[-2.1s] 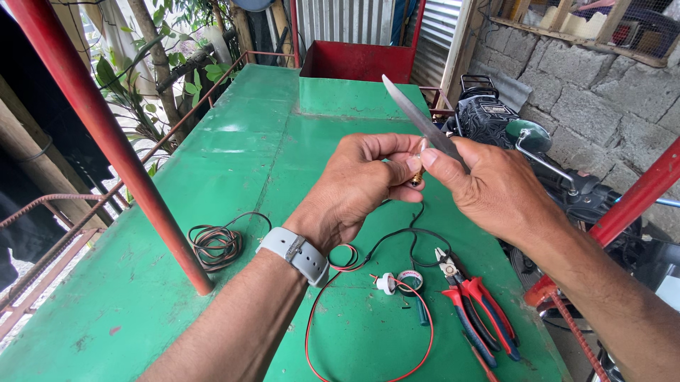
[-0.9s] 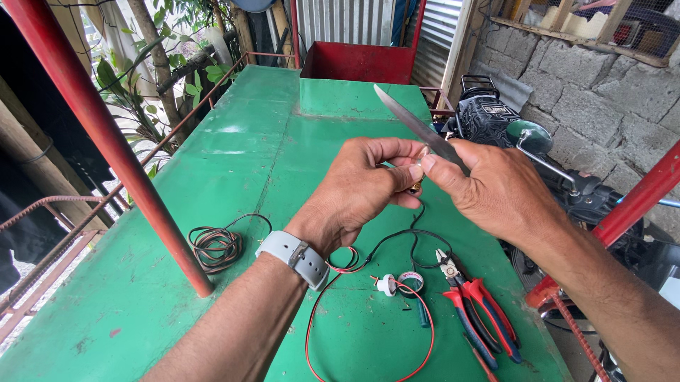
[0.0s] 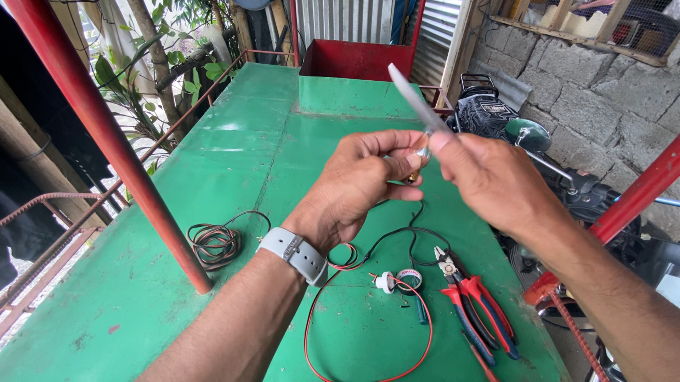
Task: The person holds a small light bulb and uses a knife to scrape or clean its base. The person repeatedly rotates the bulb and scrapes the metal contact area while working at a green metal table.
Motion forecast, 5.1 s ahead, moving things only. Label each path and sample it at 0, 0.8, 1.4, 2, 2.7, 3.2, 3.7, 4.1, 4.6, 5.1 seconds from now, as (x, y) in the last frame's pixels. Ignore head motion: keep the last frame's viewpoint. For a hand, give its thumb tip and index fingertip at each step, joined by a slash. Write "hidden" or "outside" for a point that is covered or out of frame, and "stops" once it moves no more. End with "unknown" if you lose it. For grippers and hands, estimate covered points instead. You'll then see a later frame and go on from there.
small glass light bulb: (420, 162) (418, 145) (409, 129) (411, 127) (408, 123) (412, 128) (410, 138) stops
steel kitchen knife: (438, 126) (438, 153) (431, 144) (432, 141) (444, 156) (453, 121) (441, 129) (440, 130) (437, 133) (437, 125)
left hand: (422, 153)/(431, 145) (408, 141)/(417, 137) (406, 135)/(411, 127) (406, 132)/(411, 125) (404, 130)/(409, 122) (413, 136)/(413, 124) (419, 140)/(418, 133) (421, 142)/(421, 136) stops
right hand: (437, 136)/(451, 173) (434, 147)/(418, 131) (437, 145)/(420, 125) (440, 141)/(420, 128) (439, 121)/(416, 120) (428, 126)/(425, 142) (420, 137)/(455, 167) (422, 139)/(448, 165) (418, 138)/(448, 162) (428, 135)/(434, 150)

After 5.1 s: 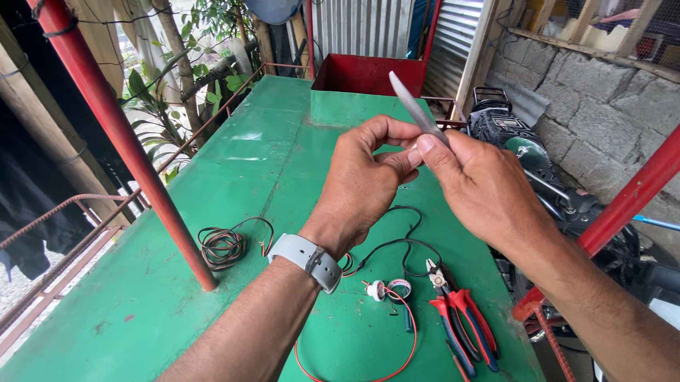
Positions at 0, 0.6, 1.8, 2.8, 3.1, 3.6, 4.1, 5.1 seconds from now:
small glass light bulb: (412, 145) hidden (418, 129) (422, 146) (422, 148) stops
steel kitchen knife: (436, 133) (475, 152) (456, 129) (455, 132) (452, 132) (447, 134) (448, 137) (447, 142)
left hand: (421, 150)/(423, 141) (427, 160)/(424, 152) (417, 136)/(422, 123) (418, 139)/(434, 120) (417, 147)/(428, 123) (416, 148)/(431, 128) (415, 151)/(428, 131) (419, 154)/(428, 136)
right hand: (427, 143)/(432, 157) (431, 148)/(436, 152) (454, 123)/(434, 140) (432, 140)/(437, 150) (434, 141)/(435, 146) (432, 146)/(449, 169) (431, 150)/(446, 172) (430, 153)/(448, 171)

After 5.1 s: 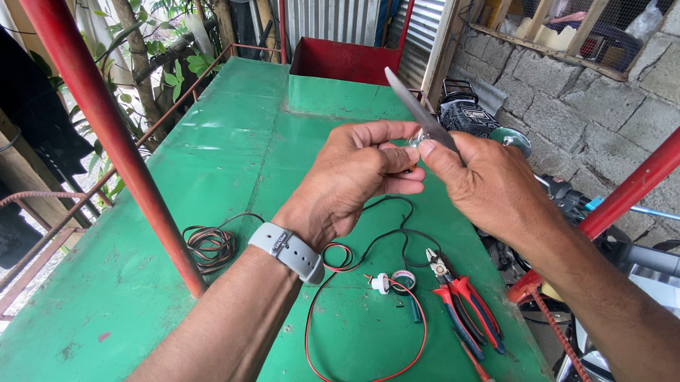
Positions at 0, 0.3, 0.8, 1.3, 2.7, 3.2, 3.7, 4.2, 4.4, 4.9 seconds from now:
small glass light bulb: (416, 147) (416, 146) (416, 146) (416, 147) (417, 125) (422, 129) (420, 125) (422, 127) (417, 123) (408, 132)
left hand: (415, 149)/(424, 130) (416, 147)/(422, 131) (415, 150)/(421, 131) (416, 150)/(422, 134) (416, 129)/(412, 123) (415, 131)/(413, 127) (409, 127)/(415, 126) (406, 125)/(417, 128) (404, 119)/(417, 125) (394, 111)/(412, 124)
right hand: (426, 148)/(442, 167) (427, 146)/(443, 166) (426, 148)/(448, 174) (427, 148)/(449, 176) (437, 139)/(420, 126) (436, 139)/(418, 128) (445, 131)/(424, 126) (447, 127)/(424, 124) (445, 131)/(424, 121) (450, 125)/(424, 116)

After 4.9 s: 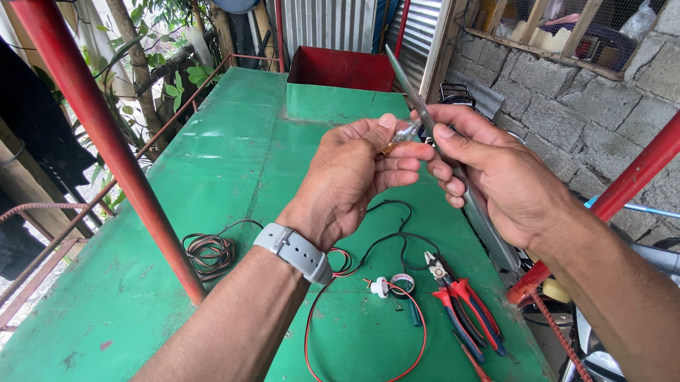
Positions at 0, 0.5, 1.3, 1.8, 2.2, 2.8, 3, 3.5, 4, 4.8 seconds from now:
steel kitchen knife: (440, 145) (446, 155) (430, 138) (430, 137) (426, 143) (423, 149) (427, 144) (424, 146) (424, 142) (408, 149)
left hand: (387, 116)/(406, 129) (402, 127)/(416, 132) (403, 133)/(419, 136) (402, 132)/(418, 135) (400, 136)/(415, 137) (399, 140)/(413, 144) (401, 141)/(414, 149) (400, 141)/(413, 146) (400, 143)/(410, 150) (397, 140)/(406, 145)
right hand: (442, 128)/(418, 121) (448, 137)/(424, 123) (442, 140)/(421, 127) (440, 139)/(418, 128) (435, 143)/(417, 131) (431, 149)/(415, 137) (435, 145)/(416, 135) (431, 148)/(414, 137) (430, 145)/(413, 135) (413, 150)/(401, 133)

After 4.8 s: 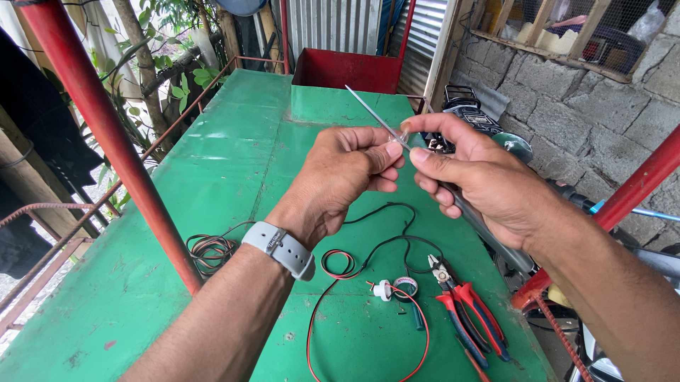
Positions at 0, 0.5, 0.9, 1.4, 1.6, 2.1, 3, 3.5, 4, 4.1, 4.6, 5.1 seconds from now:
small glass light bulb: (401, 141) (397, 140) (396, 139) (393, 145) (396, 147) (397, 141) (409, 143) (413, 138) (421, 137) (421, 136) (417, 149) (407, 130)
steel kitchen knife: (411, 152) (412, 146) (414, 146) (413, 148) (421, 142) (432, 146) (466, 139) (478, 133) (478, 127) (480, 126) (490, 135) (462, 146)
left hand: (400, 143)/(408, 148) (396, 144)/(403, 143) (392, 134)/(404, 144) (385, 132)/(401, 145) (387, 137)/(408, 147) (394, 140)/(413, 150) (409, 152)/(393, 149) (411, 143)/(411, 135) (419, 143)/(424, 130) (416, 143)/(420, 130) (411, 137)/(414, 136) (389, 123)/(409, 107)
right hand: (416, 153)/(404, 136) (416, 148)/(401, 132) (421, 146)/(404, 129) (419, 152)/(407, 132) (424, 143)/(409, 133) (431, 133)/(411, 131) (428, 137)/(420, 143) (441, 123)/(433, 150) (444, 115)/(445, 160) (447, 112)/(443, 159) (440, 132)/(433, 132) (474, 94)/(445, 130)

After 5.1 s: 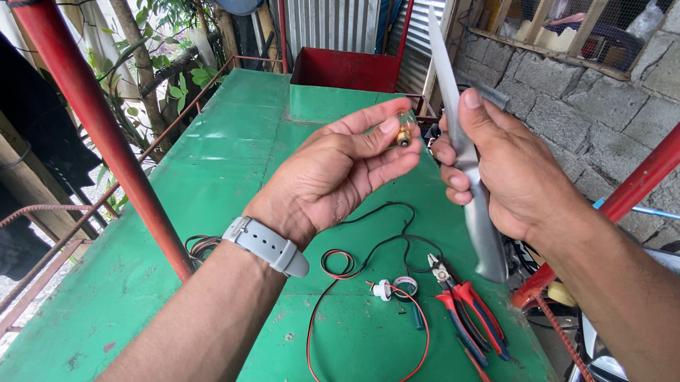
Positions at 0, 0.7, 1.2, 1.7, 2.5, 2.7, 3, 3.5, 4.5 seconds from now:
steel kitchen knife: (461, 143) (445, 137) (438, 136) (437, 136) (438, 138) (438, 135) (436, 137) (434, 142) (438, 136)
left hand: (387, 121)/(407, 104) (386, 121)/(406, 105) (387, 126)/(408, 116) (388, 126)/(410, 121) (389, 126)/(413, 117) (390, 125)/(412, 118) (390, 126)/(413, 124) (390, 127)/(411, 128) (389, 125)/(410, 115)
right hand: (473, 90)/(443, 127) (401, 150)/(423, 160) (408, 143)/(440, 178) (408, 143)/(428, 173) (407, 144)/(431, 174) (407, 143)/(425, 167) (406, 147)/(427, 169) (405, 149)/(424, 173) (407, 145)/(444, 180)

